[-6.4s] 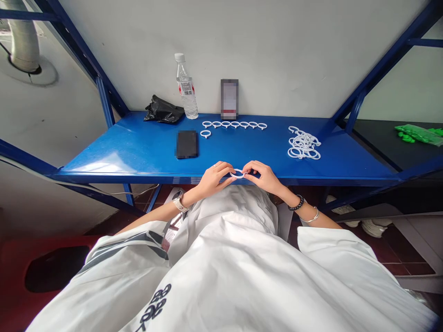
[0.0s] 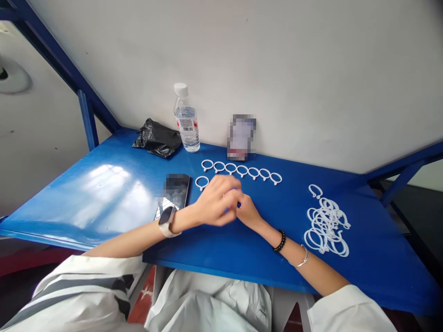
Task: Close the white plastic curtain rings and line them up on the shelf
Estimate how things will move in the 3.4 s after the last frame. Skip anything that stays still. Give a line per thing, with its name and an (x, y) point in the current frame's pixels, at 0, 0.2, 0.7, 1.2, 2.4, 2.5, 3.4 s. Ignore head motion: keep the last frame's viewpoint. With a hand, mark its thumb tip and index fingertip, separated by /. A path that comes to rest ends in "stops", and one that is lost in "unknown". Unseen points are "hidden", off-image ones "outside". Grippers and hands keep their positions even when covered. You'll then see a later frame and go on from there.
left hand: (233, 199)/(235, 195) (228, 191)/(230, 189) (230, 205)/(230, 204) (231, 206)/(231, 203) (230, 208)/(231, 204) stops
right hand: (226, 198)/(223, 201) (229, 200)/(228, 202) (235, 203)/(232, 204) (234, 204)/(231, 200) stops

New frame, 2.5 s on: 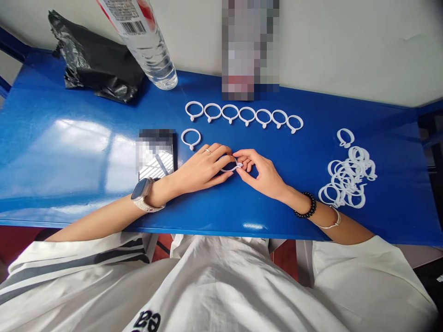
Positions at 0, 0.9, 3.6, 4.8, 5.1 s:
white plastic curtain ring: (230, 165) (231, 164) (220, 164) (227, 160) (228, 165)
left hand: (232, 172)/(233, 164) (232, 172)/(234, 167) (235, 155)/(228, 159) (234, 164)/(224, 170) (235, 170)/(224, 171)
right hand: (237, 169)/(233, 158) (239, 166)/(234, 158) (289, 271)/(278, 312) (233, 164)/(236, 169) (232, 170)/(233, 169)

